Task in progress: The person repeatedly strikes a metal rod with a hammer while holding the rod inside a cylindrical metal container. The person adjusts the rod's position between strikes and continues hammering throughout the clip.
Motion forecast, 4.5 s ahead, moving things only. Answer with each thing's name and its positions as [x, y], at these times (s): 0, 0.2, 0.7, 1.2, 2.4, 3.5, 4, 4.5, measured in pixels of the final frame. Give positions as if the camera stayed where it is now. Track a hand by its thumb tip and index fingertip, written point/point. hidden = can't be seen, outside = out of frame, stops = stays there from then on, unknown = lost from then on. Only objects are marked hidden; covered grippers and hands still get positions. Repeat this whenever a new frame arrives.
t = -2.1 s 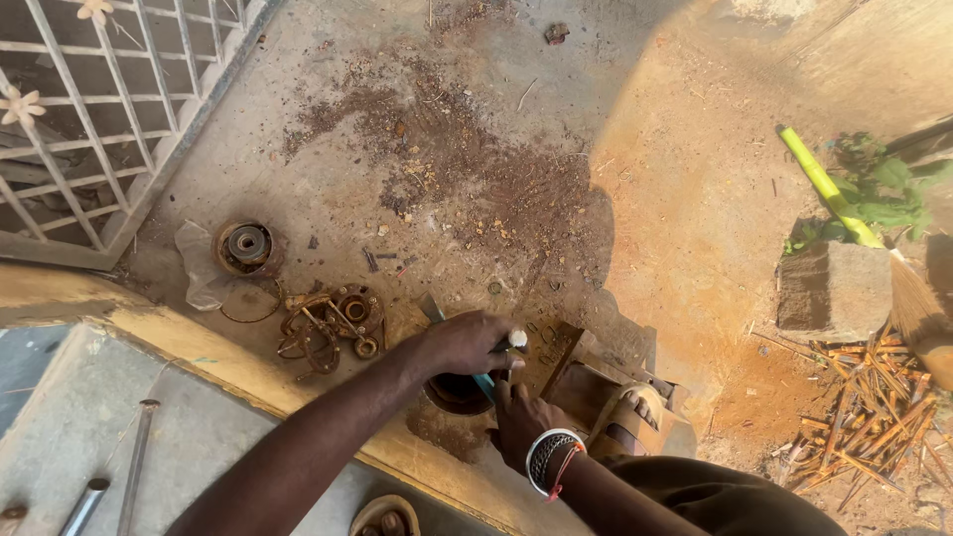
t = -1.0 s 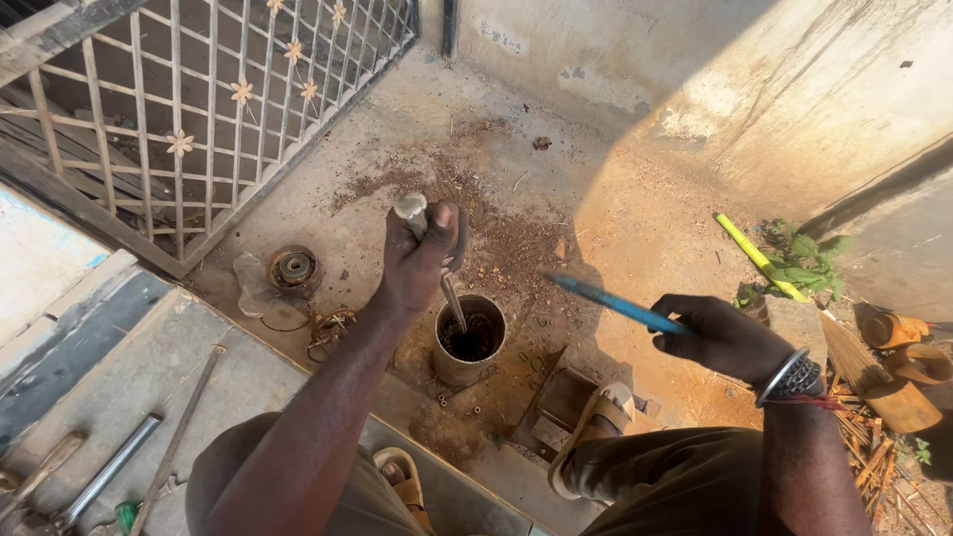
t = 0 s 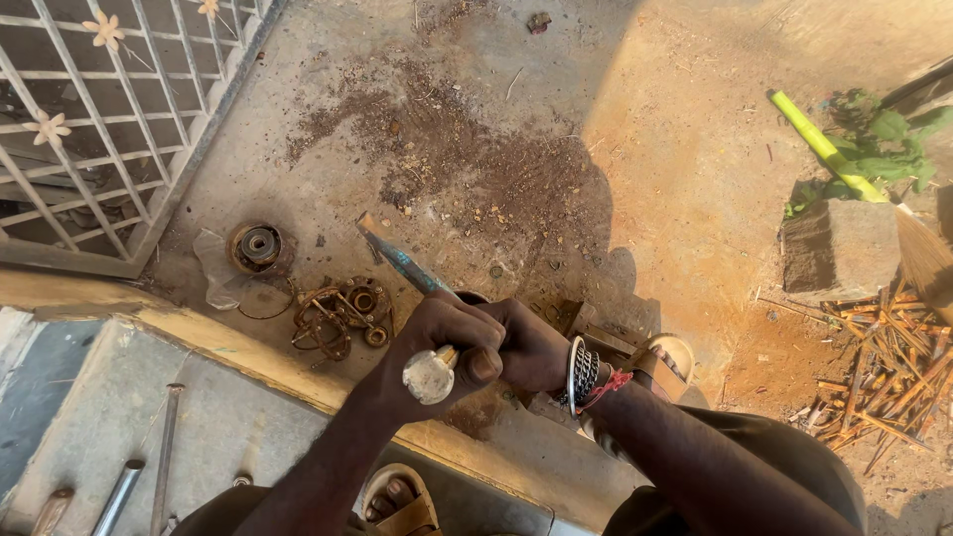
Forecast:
long metal rod with flattened head: [444, 359] [398, 351] [449, 320] [435, 347] [436, 373] [459, 348] [454, 343] [429, 337]
blue flat chisel: [421, 278] [532, 231] [645, 241] [629, 239] [489, 385] [694, 266] [587, 252] [610, 244]
left hand: [515, 372]/[468, 364] [448, 348]/[418, 366] [460, 365]/[425, 387] [472, 367]/[455, 369] [491, 344]/[522, 350] [496, 331]/[514, 337] [484, 337]/[501, 347] [482, 325]/[495, 336]
right hand: [459, 372]/[455, 351] [520, 291]/[514, 280] [652, 251]/[615, 270] [632, 257]/[613, 262] [496, 401]/[496, 383] [623, 285]/[632, 277] [580, 320]/[580, 305] [590, 314]/[588, 298]

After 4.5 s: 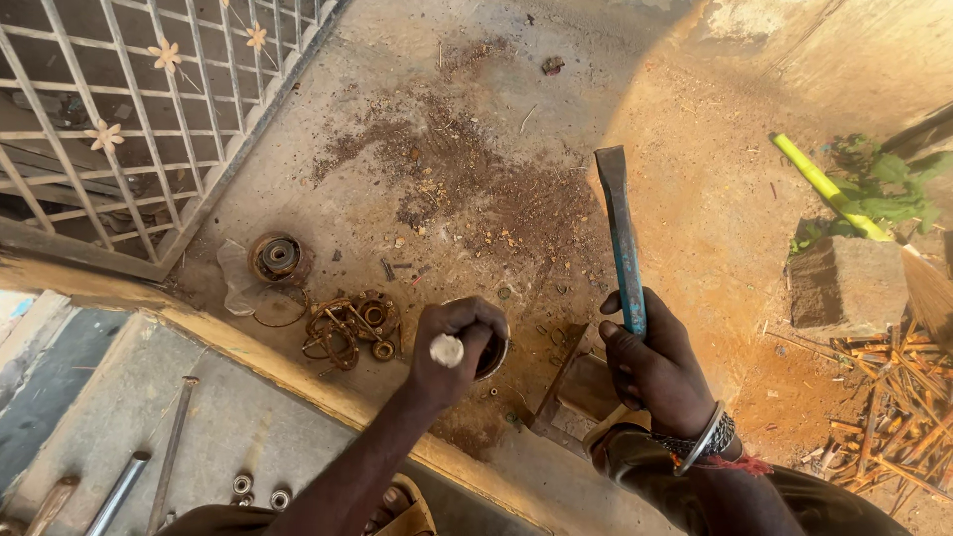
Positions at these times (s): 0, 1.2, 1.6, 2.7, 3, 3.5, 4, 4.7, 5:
long metal rod with flattened head: [453, 345] [442, 353] [446, 350] [461, 414] [455, 415] [444, 406] [441, 398] [471, 373] [454, 378]
blue flat chisel: [627, 265] [604, 273] [601, 272] [494, 353] [565, 306] [656, 271] [637, 269] [519, 377] [634, 255]
left hand: [504, 336]/[516, 347] [491, 323]/[501, 335] [493, 323]/[505, 332] [523, 385]/[530, 397] [503, 387]/[512, 402] [498, 385]/[501, 400] [491, 370]/[499, 387] [519, 343]/[530, 355] [497, 340]/[508, 356]
right hand: [607, 331]/[605, 316] [592, 331]/[588, 320] [598, 338]/[593, 326] [517, 387]/[520, 361] [578, 351]/[582, 339] [638, 314]/[631, 298] [620, 313]/[612, 301] [555, 376]/[535, 332] [626, 298]/[636, 261]

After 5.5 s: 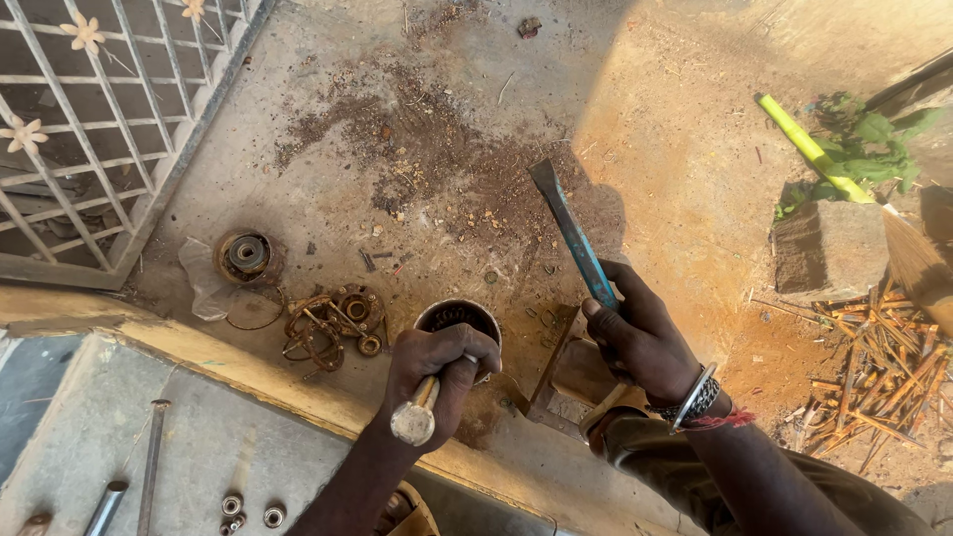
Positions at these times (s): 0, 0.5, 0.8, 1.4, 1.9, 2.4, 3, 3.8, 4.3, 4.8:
long metal rod with flattened head: [427, 390] [461, 390] [454, 387] [449, 379] [436, 398] [446, 399] [464, 368] [471, 387] [476, 372] [478, 383]
blue flat chisel: [584, 256] [590, 263] [584, 260] [569, 273] [501, 368] [477, 362] [551, 329] [471, 302] [507, 294] [603, 254]
left hand: [479, 347]/[490, 364] [502, 361]/[516, 369] [500, 352]/[510, 364] [497, 349]/[506, 362] [489, 361]/[501, 373] [495, 363]/[504, 375] [489, 358]/[498, 371] [508, 374]/[513, 380] [514, 366]/[529, 370] [514, 368]/[532, 376]
right hand: [589, 308]/[583, 275] [592, 308]/[588, 278] [587, 311]/[584, 280] [585, 317]/[578, 293] [524, 397]/[514, 386] [513, 366]/[508, 351] [568, 342]/[569, 335] [479, 317]/[498, 312] [479, 332]/[495, 336] [603, 289]/[612, 311]

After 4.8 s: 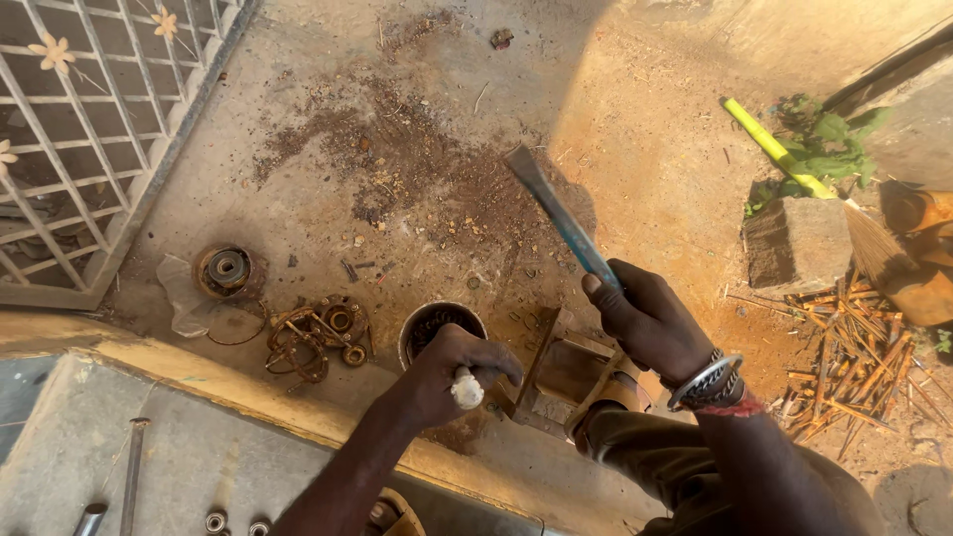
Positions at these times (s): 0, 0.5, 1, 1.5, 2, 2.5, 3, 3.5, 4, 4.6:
long metal rod with flattened head: [462, 375] [385, 360] [415, 370] [453, 375] [447, 388] [440, 382] [448, 353] [460, 353] [443, 372] [433, 385]
blue flat chisel: [579, 246] [633, 214] [620, 216] [744, 182] [624, 241] [546, 287] [588, 251] [593, 238] [580, 245] [573, 247]
left hand: [497, 359]/[515, 366] [444, 322]/[459, 328] [473, 336]/[485, 345] [489, 357]/[509, 366] [490, 364]/[505, 375] [473, 366]/[486, 374] [473, 355]/[483, 358] [483, 346]/[499, 343] [487, 338]/[505, 340] [486, 348]/[502, 355]
right hand: [579, 279]/[591, 300] [627, 252]/[627, 279] [617, 252]/[615, 280] [692, 222]/[691, 225] [602, 288]/[605, 287] [557, 336]/[562, 314] [581, 304]/[584, 288] [580, 284]/[580, 269] [571, 296]/[572, 282] [566, 297]/[567, 286]

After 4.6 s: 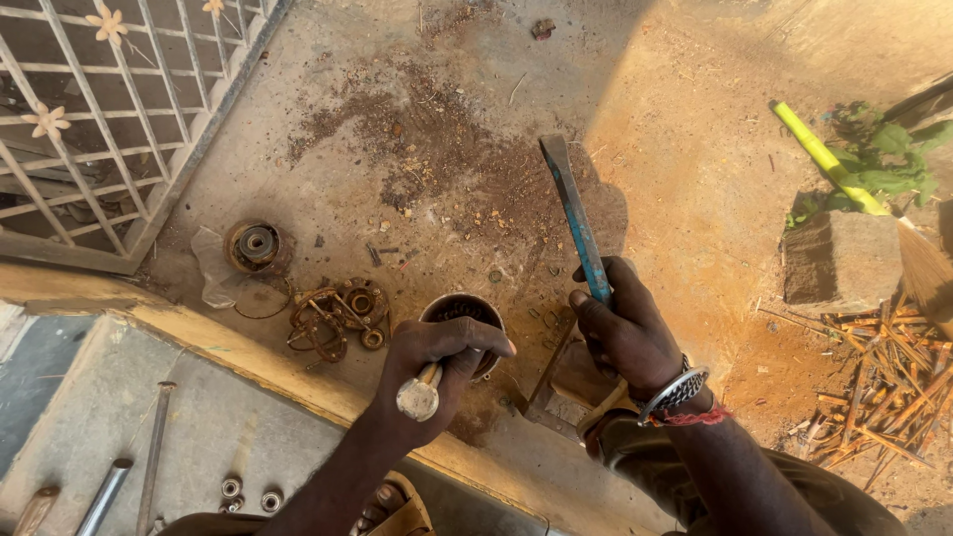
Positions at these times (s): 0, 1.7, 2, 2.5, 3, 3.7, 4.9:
long metal rod with flattened head: [432, 374] [459, 419] [458, 407] [445, 392] [438, 340] [481, 344] [465, 351]
blue flat chisel: [585, 246] [489, 376] [640, 213] [535, 298] [583, 250] [566, 300] [643, 221]
left hand: [488, 342]/[503, 349] [512, 366]/[532, 375] [496, 362]/[516, 373] [483, 365]/[492, 373] [481, 304]/[496, 313] [510, 325]/[522, 334] [490, 335]/[499, 342]
right hand: [574, 296]/[576, 285] [542, 387]/[527, 368] [613, 268]/[620, 269] [558, 345]/[562, 322] [587, 304]/[596, 289] [567, 334]/[565, 276] [635, 278]/[645, 219]

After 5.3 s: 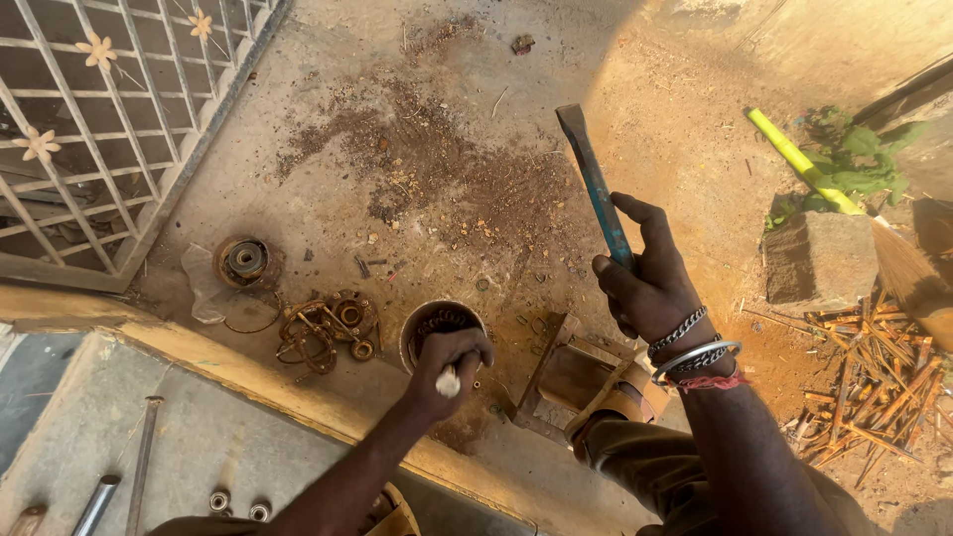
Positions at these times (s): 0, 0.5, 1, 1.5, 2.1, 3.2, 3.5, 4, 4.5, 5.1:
long metal rod with flattened head: [448, 372] [396, 318] [411, 346] [379, 369] [399, 400] [412, 401] [419, 424] [396, 412] stops
blue flat chisel: [605, 211] [583, 223] [581, 225] [576, 229] [615, 227] [687, 202] [446, 355] [633, 221] [605, 232] [600, 237]
left hand: [472, 356]/[482, 365] [429, 312]/[443, 320] [456, 333]/[472, 342] [437, 340]/[450, 354] [451, 380]/[462, 395] [456, 379]/[474, 393] [467, 396]/[480, 410] [441, 380]/[457, 392] [448, 378]/[457, 391] [454, 380]/[463, 388]
right hand: [596, 265]/[615, 204] [578, 279]/[575, 250] [580, 282]/[577, 253] [575, 286]/[571, 258] [608, 273]/[602, 255] [674, 247]/[668, 228] [489, 358]/[492, 338] [613, 270]/[614, 260] [596, 281]/[594, 269] [591, 286]/[590, 276]

